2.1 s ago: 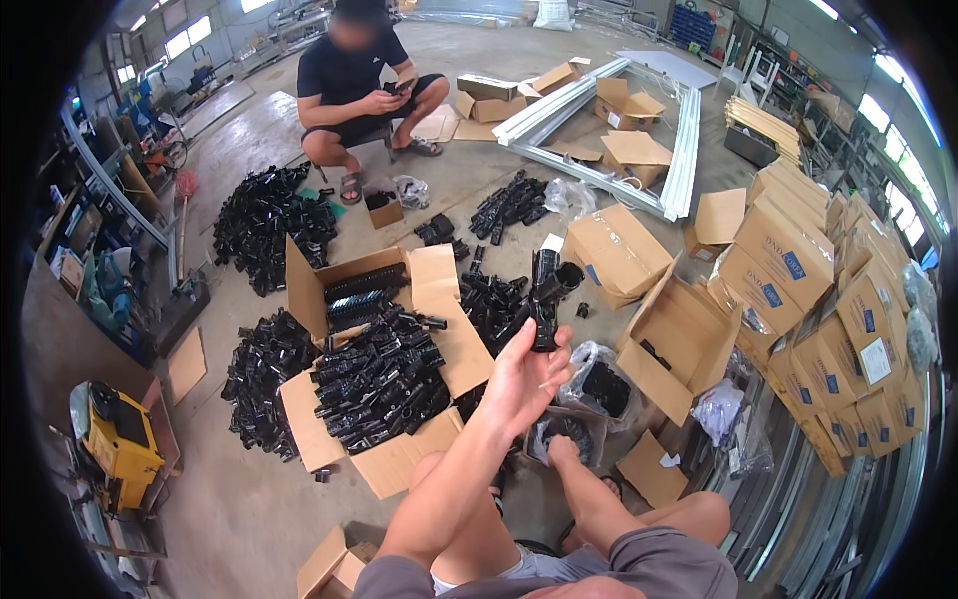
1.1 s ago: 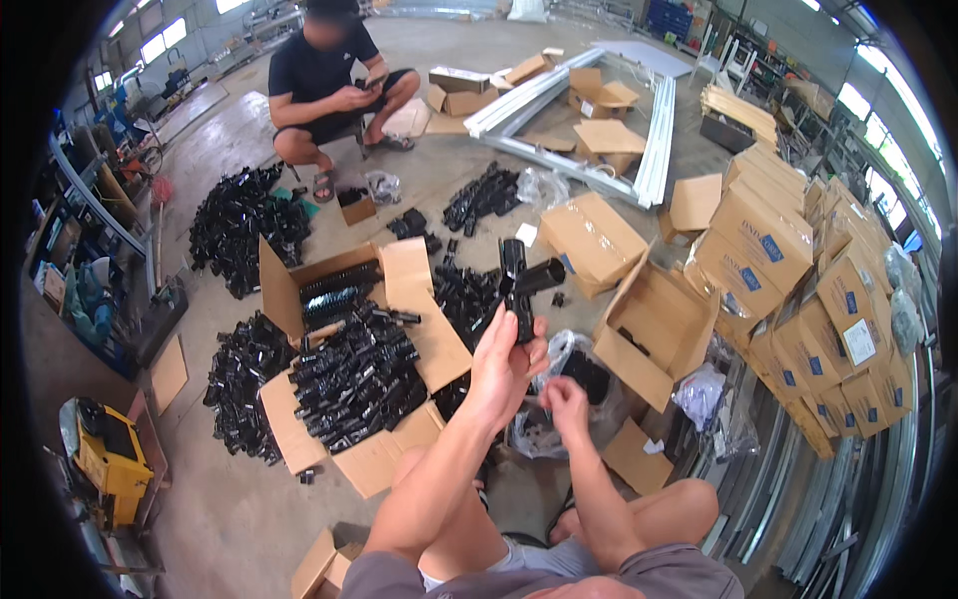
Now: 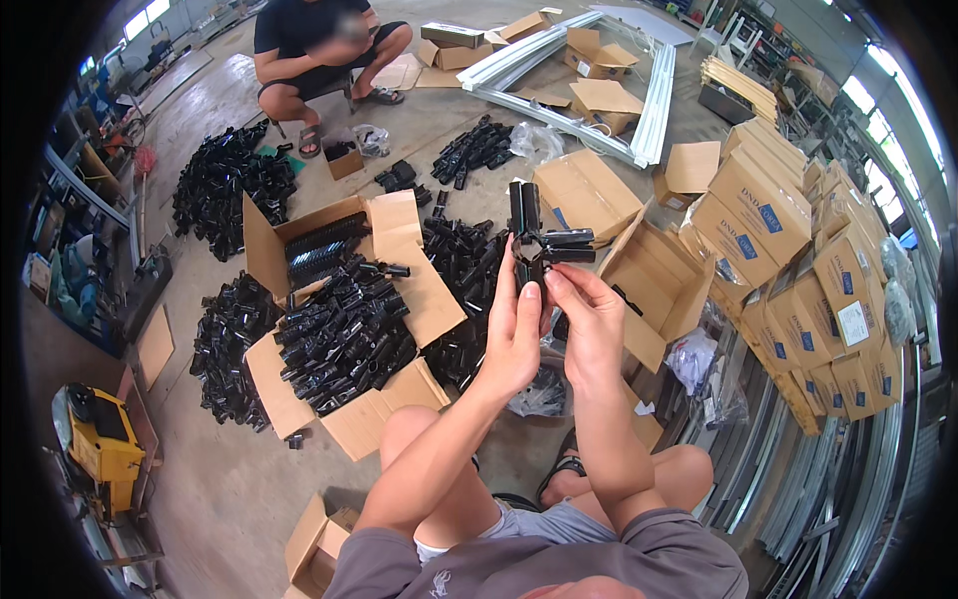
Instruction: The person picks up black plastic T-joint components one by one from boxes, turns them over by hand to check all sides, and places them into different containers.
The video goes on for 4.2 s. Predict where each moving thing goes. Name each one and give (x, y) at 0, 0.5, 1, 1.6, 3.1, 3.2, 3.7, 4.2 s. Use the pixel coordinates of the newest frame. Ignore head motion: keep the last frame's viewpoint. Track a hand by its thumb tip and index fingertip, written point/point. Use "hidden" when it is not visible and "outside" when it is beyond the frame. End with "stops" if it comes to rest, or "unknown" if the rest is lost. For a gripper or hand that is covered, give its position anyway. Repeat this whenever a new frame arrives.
black T-joint assembly: (534, 246) (536, 247) (542, 249) (548, 251) (562, 260) (566, 263) (575, 331) hidden
left hand: (534, 284)/(525, 247) (532, 287)/(517, 247) (539, 286)/(523, 244) (545, 297)/(522, 249) (556, 302)/(532, 249) (560, 303)/(539, 251) (575, 345)/(543, 296) (605, 358)/(595, 321)
right hand: (551, 281)/(552, 267) (552, 283)/(551, 272) (558, 279)/(559, 269) (564, 280)/(561, 273) (575, 291)/(571, 281) (578, 290)/(574, 278) (599, 319)/(577, 330) (552, 276)/(547, 272)

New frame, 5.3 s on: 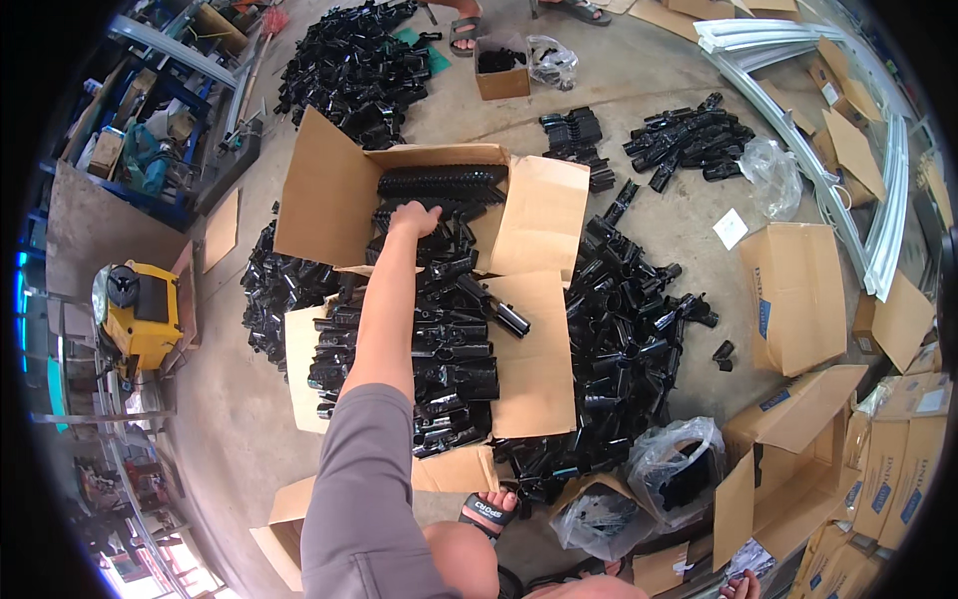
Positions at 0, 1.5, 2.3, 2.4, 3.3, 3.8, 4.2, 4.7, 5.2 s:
stack of black joint halves: (446, 219) (470, 183) (700, 386) (692, 381) (704, 390) stops
black T-joint piece: hidden hidden hidden hidden (730, 565) outside (681, 588) (716, 590) (718, 584)
left hand: (441, 210)/(414, 210) (464, 172)/(450, 174) (695, 380)/(700, 351) (684, 366)/(688, 343) (708, 580)/(728, 563) outside (659, 591)/(694, 551) (683, 594)/(708, 567) outside/(713, 589)
right hand: (744, 579)/(745, 571) (735, 578)/(739, 568) outside outside outside outside outside (780, 590)/(759, 577) (784, 572)/(757, 565)

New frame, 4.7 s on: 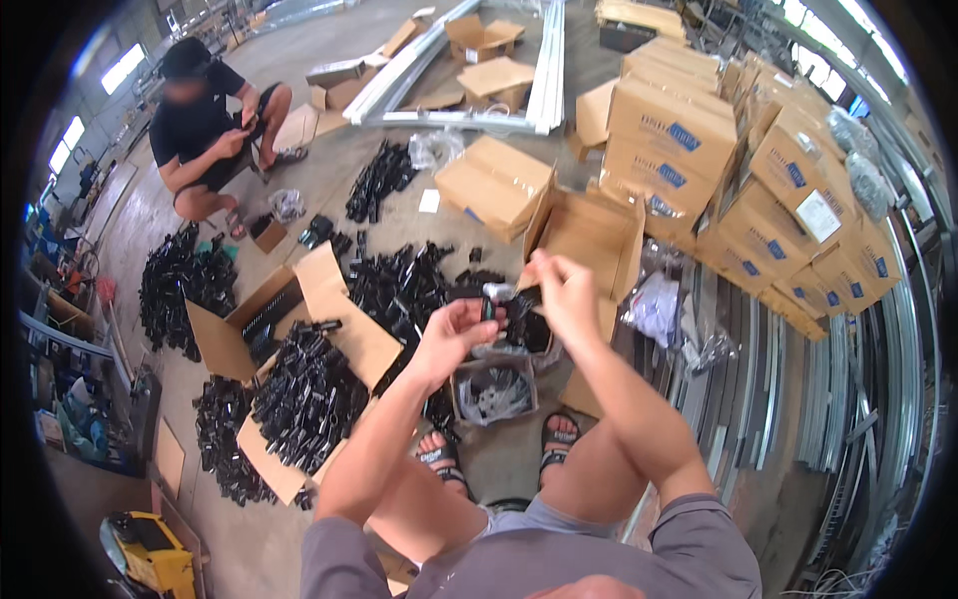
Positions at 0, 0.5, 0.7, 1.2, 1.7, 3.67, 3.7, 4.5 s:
black T-joint piece: (512, 305) (510, 303) (510, 312) (503, 317) (502, 321) (449, 282) (449, 284) (489, 322)
left hand: (495, 327)/(497, 307) (522, 331)/(519, 310) (521, 342)/(518, 324) (520, 342)/(518, 322) (518, 344)/(515, 326) (460, 308)/(438, 289) (459, 309)/(434, 288) (492, 358)/(473, 316)
right hand: (537, 255)/(531, 273) (550, 254)/(534, 275) (543, 260)/(525, 284) (516, 273)/(519, 304) (515, 276)/(517, 309) (529, 301)/(527, 307) (533, 295)/(529, 302) (505, 344)/(489, 329)

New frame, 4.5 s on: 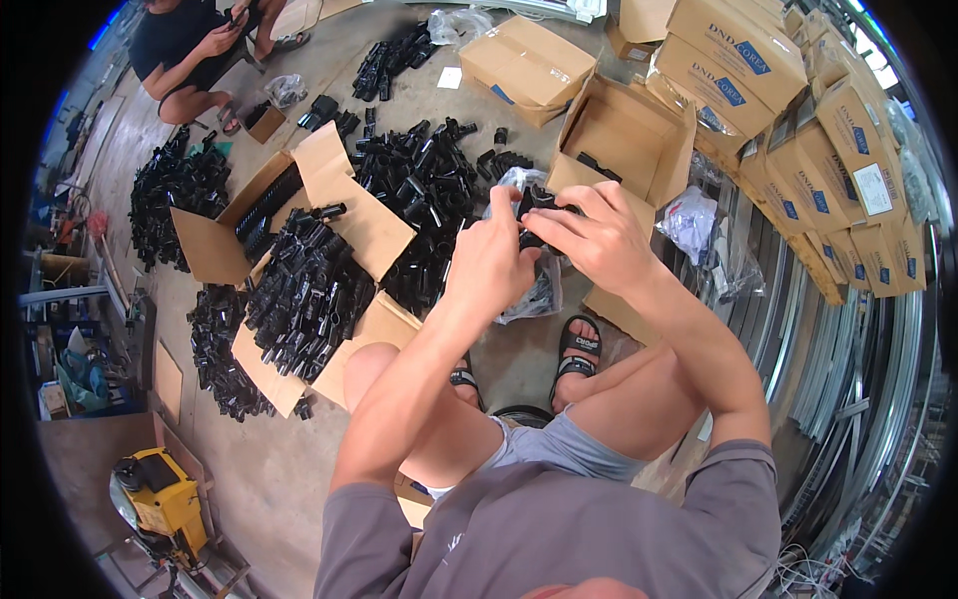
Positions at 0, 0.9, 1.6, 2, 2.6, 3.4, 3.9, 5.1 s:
black T-joint piece: (534, 210) (518, 202) (487, 140) (494, 136) (470, 132) (520, 141) (525, 147) (543, 158)
left hand: (531, 252)/(513, 201) (512, 214)/(494, 192) (474, 167)/(477, 149) (480, 166)/(483, 149) (467, 159)/(460, 143) (524, 181)/(502, 157) (530, 189)/(503, 163) (546, 196)/(522, 177)
right hand: (554, 237)/(538, 218) (596, 185)/(592, 173) (510, 290)/(511, 294) (510, 288)/(510, 286) (494, 245)/(492, 243) (544, 158)/(545, 141) (553, 167)/(551, 147) (566, 171)/(569, 157)

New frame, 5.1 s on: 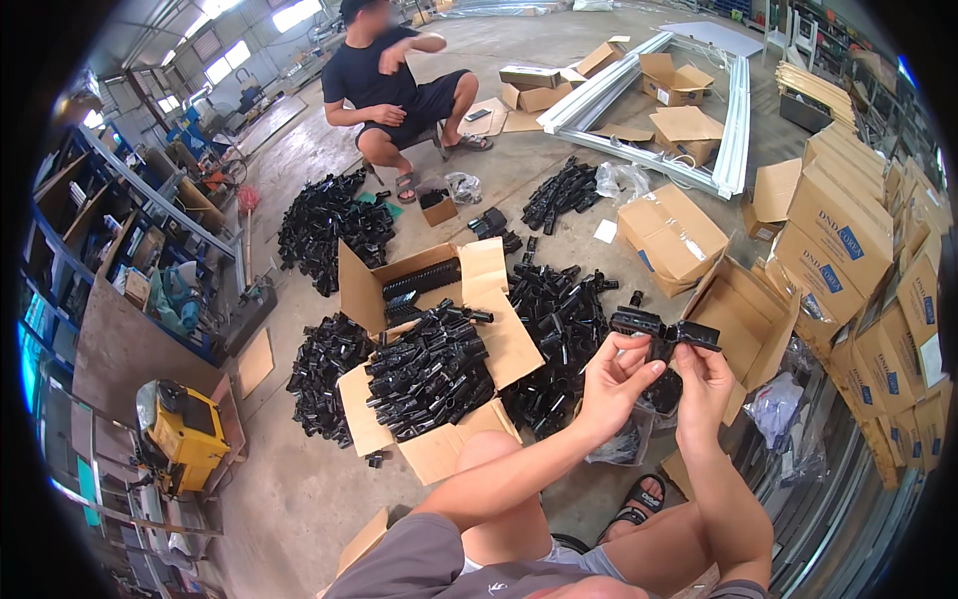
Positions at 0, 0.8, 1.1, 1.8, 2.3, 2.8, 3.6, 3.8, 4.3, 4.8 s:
black T-joint piece: (665, 335) (663, 337) (664, 335) (660, 332) (661, 333) (650, 333) (591, 349) (596, 367) (580, 377) (602, 363)
black joint half shell: hidden hidden hidden hidden hidden hidden hidden hidden (713, 364) (717, 305)
left hand: (659, 366)/(646, 346) (659, 367)/(647, 346) (658, 366)/(647, 345) (652, 366)/(642, 342) (653, 370)/(642, 344) (645, 366)/(630, 325) (584, 370)/(585, 343) (587, 378)/(590, 360) (589, 380)/(582, 366) (612, 358)/(613, 338)
right hand: (678, 349)/(684, 338) (680, 350)/(682, 340) (678, 353)/(679, 342) (673, 352)/(676, 341) (676, 354)/(677, 344) (692, 341)/(694, 321) (654, 360)/(654, 352) (706, 323)/(700, 325) (716, 362)/(718, 361) (738, 319)/(731, 315)

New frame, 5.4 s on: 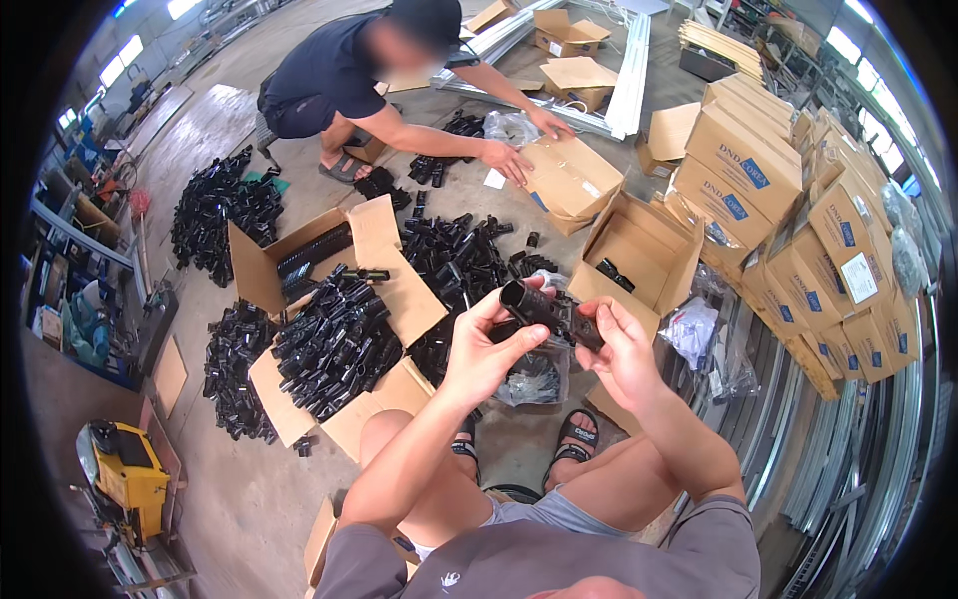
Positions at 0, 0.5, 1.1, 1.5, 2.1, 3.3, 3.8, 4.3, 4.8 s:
black T-joint piece: (542, 311) (544, 317) (513, 310) (497, 289) (515, 297) (540, 340) (548, 330) (560, 331) (552, 333)
black joint half shell: (581, 326) (568, 339) (540, 326) hidden hidden hidden hidden hidden hidden
left hand: (545, 331)/(533, 281) (560, 338)/(554, 299) (529, 325)/(521, 288) (514, 311)/(506, 280) (529, 317)/(526, 296) (542, 358)/(544, 318) (567, 359)/(567, 322) (573, 355)/(569, 321) (552, 353)/(538, 319)
right hand: (605, 305)/(582, 309) (587, 323)/(569, 325) (577, 311)/(564, 312) (556, 335)/(556, 332) (557, 336)/(558, 332) (574, 345)/(577, 332) (578, 348)/(582, 335) (585, 343)/(583, 333) (560, 329)/(571, 336)

